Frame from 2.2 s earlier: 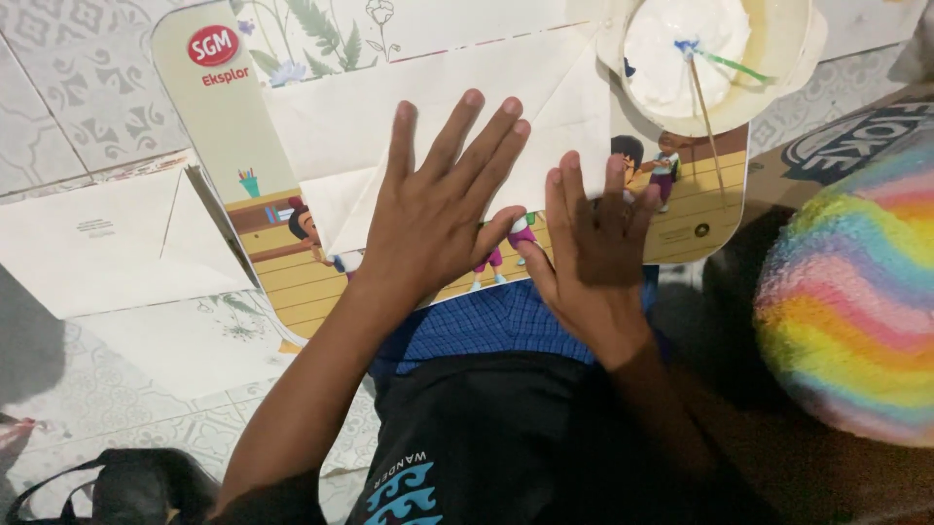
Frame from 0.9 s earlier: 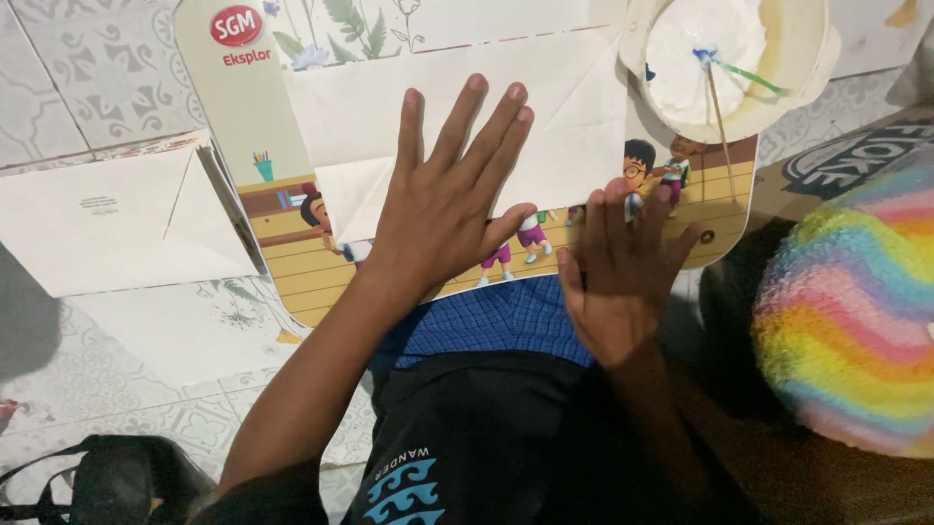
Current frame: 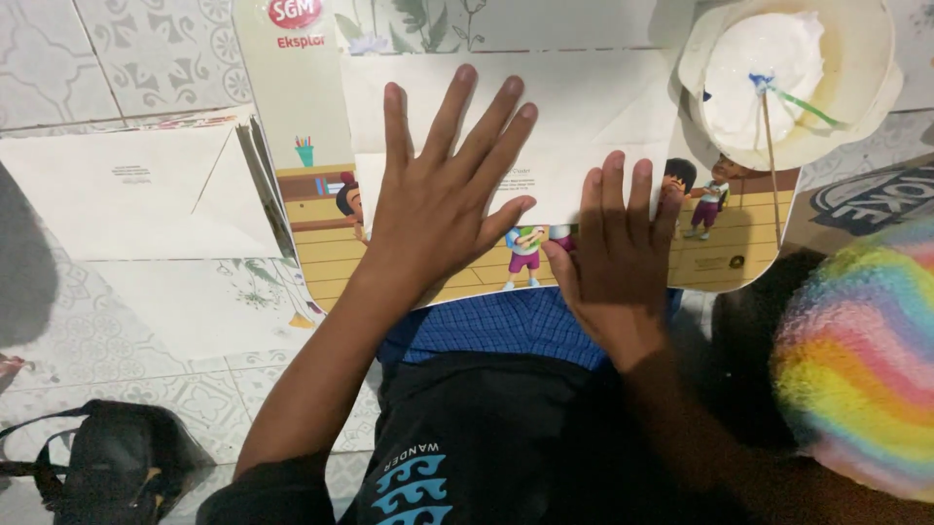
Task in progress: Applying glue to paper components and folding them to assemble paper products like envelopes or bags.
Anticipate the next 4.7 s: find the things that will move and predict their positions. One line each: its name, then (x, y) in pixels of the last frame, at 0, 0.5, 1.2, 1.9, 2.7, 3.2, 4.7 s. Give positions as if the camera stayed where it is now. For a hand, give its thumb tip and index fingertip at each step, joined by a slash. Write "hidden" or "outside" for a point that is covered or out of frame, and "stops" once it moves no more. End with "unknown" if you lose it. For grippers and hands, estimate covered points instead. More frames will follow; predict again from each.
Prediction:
white paper bag with floral print: (508, 55) (501, 67) (493, 66) (486, 69) (483, 73) (490, 82) (483, 77)
left hand: (536, 193)/(530, 104) (504, 198)/(504, 120) (466, 216)/(449, 137) (408, 260)/(409, 195) (461, 224)/(457, 156) (479, 207)/(473, 127) (488, 211)/(492, 138)
right hand: (544, 234)/(590, 172) (512, 222)/(538, 146) (479, 224)/(490, 151) (475, 223)/(487, 153) (468, 232)/(489, 160) (522, 243)/(548, 176) (621, 274)/(626, 224)

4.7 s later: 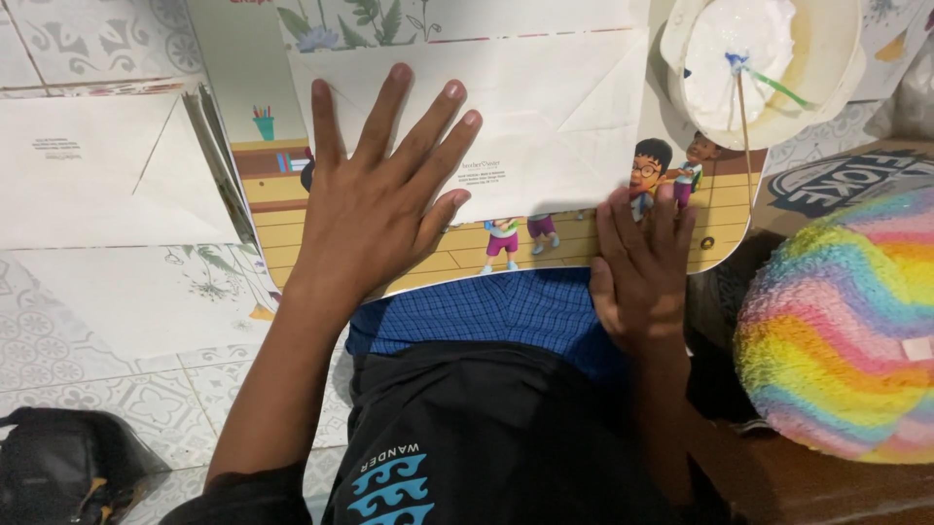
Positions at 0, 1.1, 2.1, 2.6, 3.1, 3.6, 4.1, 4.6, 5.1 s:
white paper bag with floral print: (470, 47) (474, 52) (466, 52) (472, 55) (464, 65) (470, 67) (466, 65) (469, 64) (452, 79)
left hand: (473, 188)/(477, 112) (457, 207)/(435, 114) (387, 257)/(383, 190) (405, 259)/(382, 189) (470, 206)/(452, 114) (467, 203)/(448, 111) (466, 201)/(445, 110) (461, 196)/(450, 119) (416, 206)/(422, 153)
right hand: (597, 257)/(604, 205) (495, 211)/(519, 143) (483, 204)/(506, 132) (485, 206)/(504, 135) (495, 221)/(520, 150) (545, 247)/(559, 192) (577, 250)/(586, 217) (595, 217)/(631, 192) (586, 202)/(610, 171)

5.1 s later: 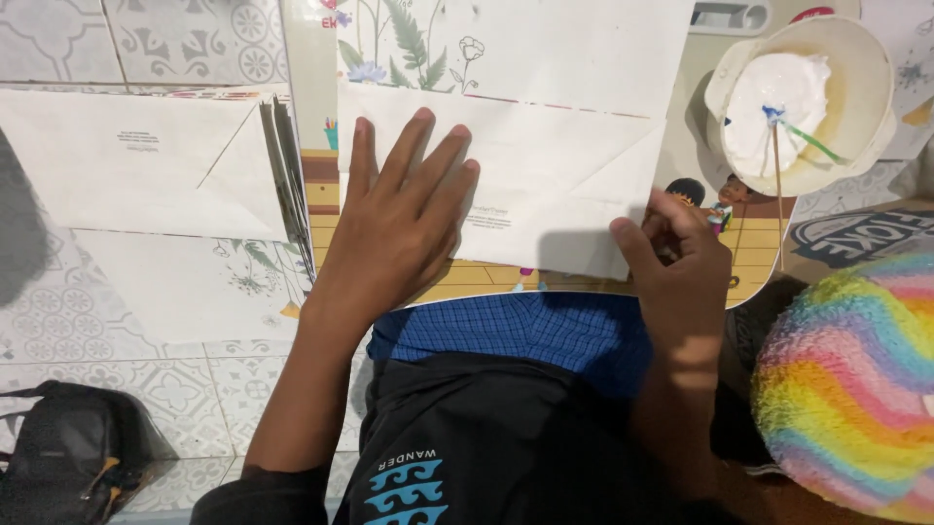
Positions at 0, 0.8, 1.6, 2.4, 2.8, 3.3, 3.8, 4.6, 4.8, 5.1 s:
white paper bag with floral print: (504, 99) (439, 100) (411, 151) (484, 146) (490, 160) (496, 183) (476, 191) stops
left hand: (456, 215)/(469, 165) (413, 311)/(384, 256) (218, 242)/(216, 179) (291, 93)/(295, 44) (352, 91)/outside (371, 109)/(339, 39) (507, 177)/(512, 94) (497, 170)/(531, 99) (496, 171)/(534, 98) (498, 174)/(537, 108)
right hand: (619, 225)/(643, 198) (522, 280)/(513, 260) (577, 322)/(565, 309) (579, 154)/(601, 91) (579, 225)/(586, 180) (532, 182)/(576, 96) (510, 185)/(530, 109) (542, 148)/(569, 81) (523, 160)/(550, 92) (527, 139)/(569, 74)

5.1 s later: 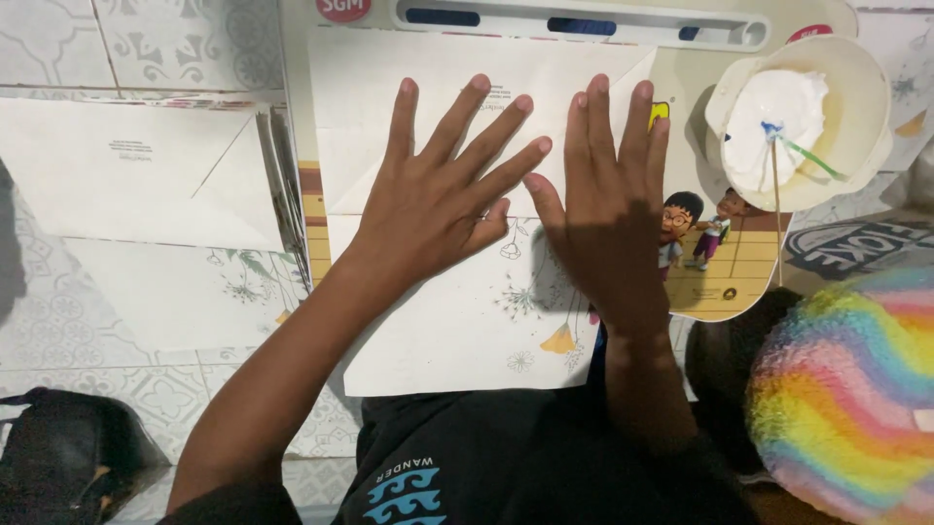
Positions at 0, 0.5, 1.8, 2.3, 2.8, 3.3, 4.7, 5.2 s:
left hand: (505, 202)/(545, 138) (506, 200)/(547, 145) (507, 183)/(509, 117) (466, 128)/(439, 36) (456, 124)/(434, 35) (449, 130)/(476, 59) (530, 215)/(540, 128) (472, 140)/(432, 45)
right hand: (533, 166)/(577, 106) (538, 129)/(620, 61) (493, 167)/(546, 75) (509, 152)/(592, 66) (463, 235)/(526, 142) (470, 240)/(516, 159) (536, 139)/(612, 67) (542, 154)/(628, 81)

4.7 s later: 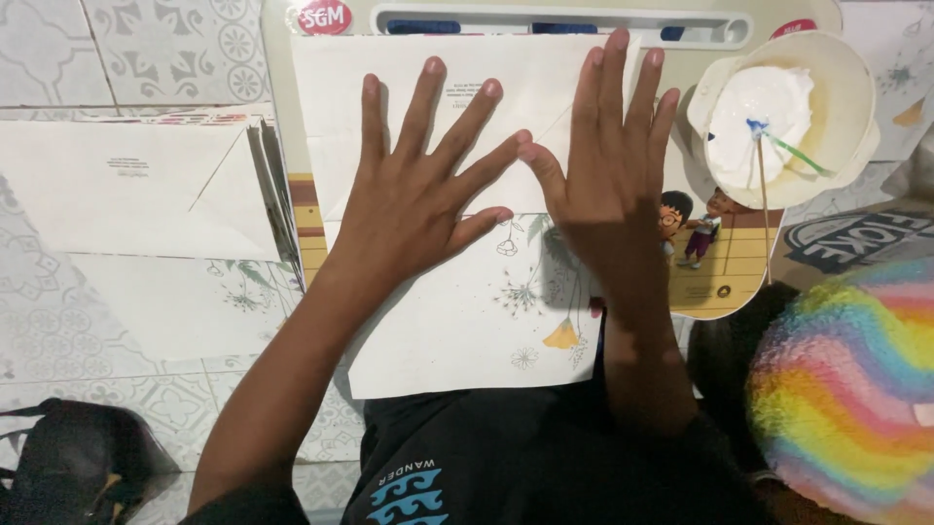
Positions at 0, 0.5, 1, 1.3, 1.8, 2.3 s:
white paper bag with floral print: (473, 216) (474, 213) (469, 208) (443, 213) (431, 203) (148, 293)
left hand: (517, 215)/(525, 128) (458, 142)/(414, 49) (318, 201)/(280, 157) (329, 209)/(280, 159) (283, 216)/(251, 177) outside
right hand: (522, 138)/(594, 65) (529, 153)/(611, 78) (599, 183)/(637, 136) (591, 194)/(630, 134) (581, 208)/(602, 141) (328, 256)/(328, 180)

